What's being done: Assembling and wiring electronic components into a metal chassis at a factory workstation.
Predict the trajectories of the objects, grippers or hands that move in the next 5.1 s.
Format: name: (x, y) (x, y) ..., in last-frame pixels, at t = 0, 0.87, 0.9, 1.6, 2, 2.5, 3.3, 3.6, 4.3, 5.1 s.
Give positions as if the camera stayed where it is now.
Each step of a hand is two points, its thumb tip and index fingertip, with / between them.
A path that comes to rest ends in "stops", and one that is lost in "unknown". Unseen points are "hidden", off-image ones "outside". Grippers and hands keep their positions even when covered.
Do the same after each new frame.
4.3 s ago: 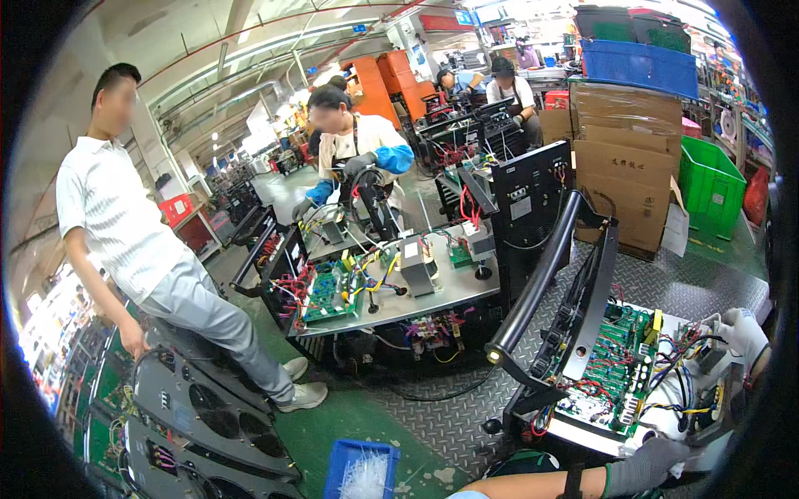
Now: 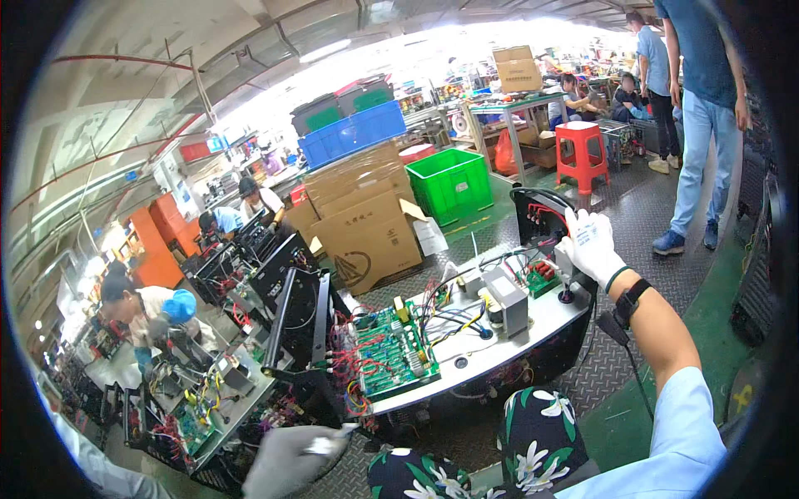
bunch of white cable ties: (325, 444) (510, 377) (508, 378) (452, 309) (453, 300) (447, 307) (444, 296) (447, 295) hidden hidden
white cable tie: hidden (449, 274) (447, 277) (441, 278) (446, 284) (441, 289) (449, 281) (450, 281) (448, 280) (437, 263)
left hand: (331, 445)/(340, 442) (514, 379)/(522, 374) (512, 380)/(521, 374) (461, 308)/(464, 320) (462, 294)/(471, 299) (457, 299)/(462, 302) (456, 294)/(458, 299) (457, 293)/(459, 298) (451, 300)/(445, 304) (501, 393)/(508, 399)
right hand: (565, 242)/(573, 210) (459, 283)/(464, 281) (457, 285)/(459, 284) (452, 286)/(452, 288) (458, 284)/(451, 291) (456, 287)/(452, 289) (459, 279)/(457, 282) (458, 283)/(456, 285) (450, 276)/(446, 279) (489, 385)/(481, 381)

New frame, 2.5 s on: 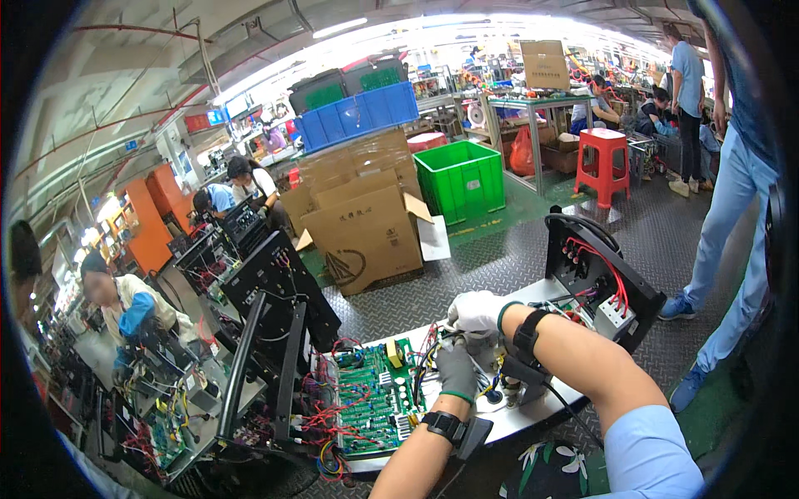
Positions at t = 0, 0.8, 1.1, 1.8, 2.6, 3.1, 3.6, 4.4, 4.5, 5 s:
bunch of white cable ties: (448, 344) (447, 336) (450, 336) hidden hidden (368, 442) (386, 416) hidden hidden hidden
white cable tie: (444, 329) (457, 327) (458, 328) (452, 331) (457, 315) stops
white cable tie: hidden hidden hidden hidden (484, 472) (494, 376) (425, 333) (424, 328) (428, 332) (430, 342)
left hand: (461, 336)/(466, 340) (462, 337)/(463, 341) (463, 336)/(464, 340) (455, 342)/(447, 344) (499, 473)/(505, 477) (386, 432)/(399, 426) (410, 407)/(412, 405) (418, 334)/(410, 335) (417, 341)/(410, 340) (420, 351)/(426, 351)
right hand: (462, 326)/(456, 325) (468, 321)/(464, 322) (466, 325)/(462, 325) (459, 324)/(453, 325) (489, 480)/(480, 472) (507, 372)/(496, 369) (435, 335)/(438, 331) (442, 335)/(434, 334) (442, 330)/(435, 328) (443, 346)/(443, 343)

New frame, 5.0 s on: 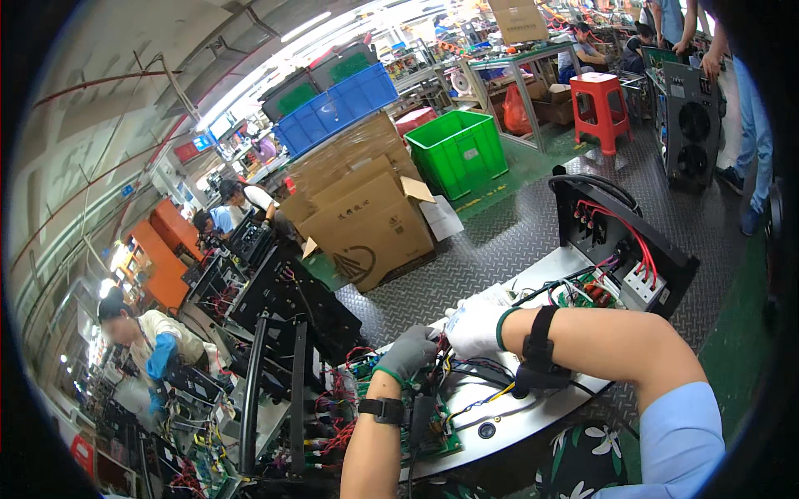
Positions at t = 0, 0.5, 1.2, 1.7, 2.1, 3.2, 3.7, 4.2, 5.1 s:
bunch of white cable ties: hidden (407, 325) (422, 337) (420, 337) (432, 341) (413, 469) (471, 480) (493, 469) (511, 464)
black and blue wire bundle: (479, 368) (479, 368) (479, 368) (479, 368) (479, 368) (479, 368) (471, 367) (462, 382) (465, 372)
left hand: (434, 350)/(442, 348) (425, 337)/(426, 335) (433, 338)/(436, 346) (434, 338)/(433, 340) (437, 349)/(434, 350) (421, 462)/(434, 453) (490, 479)/(496, 478) (509, 467)/(519, 467) (519, 466)/(531, 466)
right hand: (457, 342)/(458, 338) (450, 335)/(464, 335) (452, 329)/(451, 331) (441, 336)/(442, 333) (420, 319)/(419, 324) (543, 447)/(532, 437) (480, 384)/(481, 348) (481, 397)/(476, 374) (492, 382)/(489, 349)

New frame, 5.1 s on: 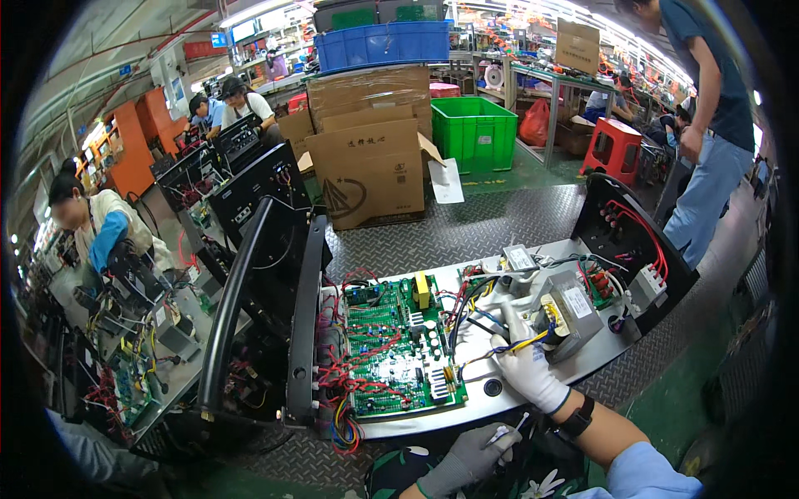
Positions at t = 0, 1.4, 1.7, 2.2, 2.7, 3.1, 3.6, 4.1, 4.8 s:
bunch of white cable ties: (501, 434) (446, 393) (451, 372) (457, 343) (462, 320) (463, 324) (462, 327) (374, 386) hidden
black and blue wire bundle: (484, 321) (478, 327) (469, 324) (465, 330) (475, 321) (480, 320) (481, 321) (487, 319) (498, 326)
left hand: (513, 435)/(518, 439) (468, 387)/(466, 380) (452, 341)/(435, 338) (455, 330)/(450, 333) (463, 330)/(451, 328) (481, 329)/(481, 330) (481, 334)/(478, 341) (397, 367)/(401, 372) (537, 430)/(538, 427)
right hand: (499, 341)/(506, 306) (486, 338)/(483, 319) (479, 334)/(480, 310) (471, 330)/(469, 329) (478, 327)/(475, 316) (475, 337)/(474, 323) (480, 332)/(479, 321) (501, 378)/(500, 351) (450, 306)/(461, 299)

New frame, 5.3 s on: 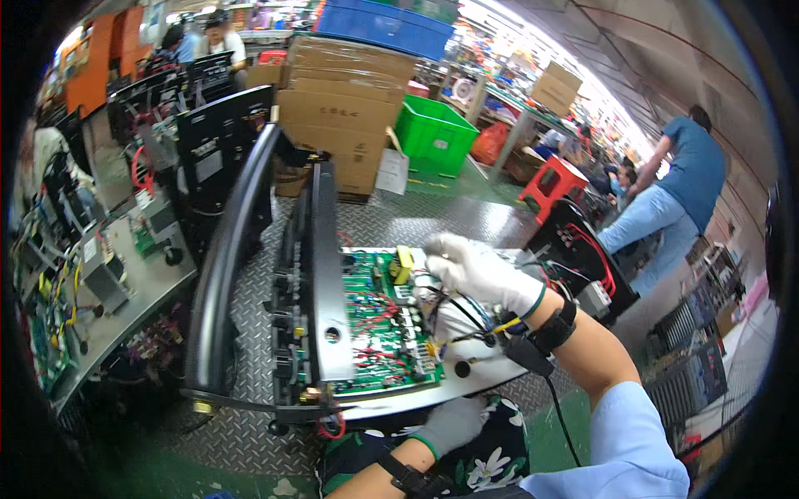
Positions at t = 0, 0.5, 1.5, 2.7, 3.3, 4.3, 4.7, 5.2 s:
bunch of white cable ties: hidden hidden (389, 449) (407, 443) hidden (439, 413) (450, 421) (430, 377)
left hand: (485, 414)/(480, 407) (452, 454)/(441, 447) (400, 445)/(390, 442) (414, 441)/(408, 434) (457, 355)/(452, 334) (449, 408)/(442, 388) (459, 416)/(452, 402) (437, 378)/(428, 362)
right hand: (431, 261)/(430, 252) (507, 397)/(497, 393) (415, 367)/(418, 367) (435, 376)/(432, 365) (448, 388)/(443, 386) (440, 390)/(440, 384) (485, 458)/(481, 452) (423, 379)/(413, 385)

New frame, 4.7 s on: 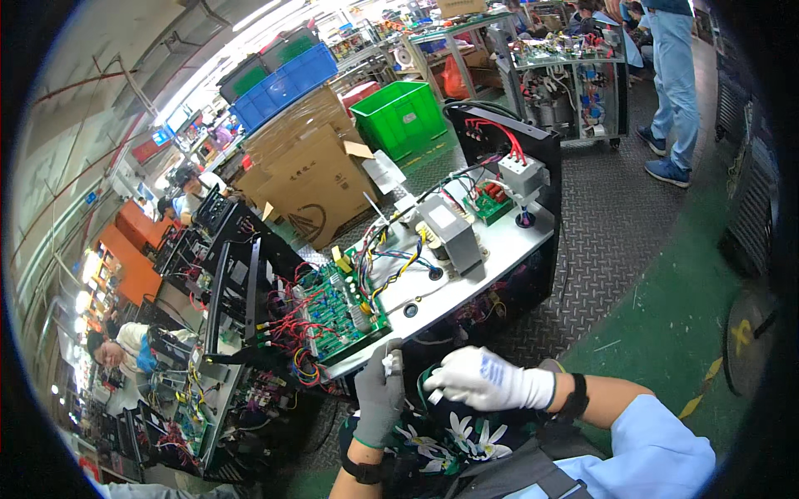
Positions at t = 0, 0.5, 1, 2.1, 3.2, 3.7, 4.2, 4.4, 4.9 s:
bunch of white cable ties: (392, 362) (398, 329) (411, 323) (335, 329) (406, 333) (409, 336) (411, 340) (424, 334) (444, 319)
black and blue wire bundle: (399, 256) (399, 256) (399, 256) (407, 252) (377, 272) (409, 275) (405, 270) (407, 271) (408, 280)
left hand: (392, 356)/(394, 345) (400, 328)/(395, 317) (413, 327)/(399, 308) (335, 321)/(341, 314) (404, 334)/(404, 323) (410, 341)/(405, 320) (411, 341)/(407, 318) (421, 340)/(417, 318) (441, 317)/(426, 307)
right hand: (449, 392)/(430, 386) (424, 330)/(422, 338) (434, 346)/(426, 350) (411, 275)/(415, 279) (381, 288)/(397, 283) (372, 264)/(379, 255) (364, 267)/(367, 266) (359, 260)/(371, 261) (365, 263)/(368, 258)

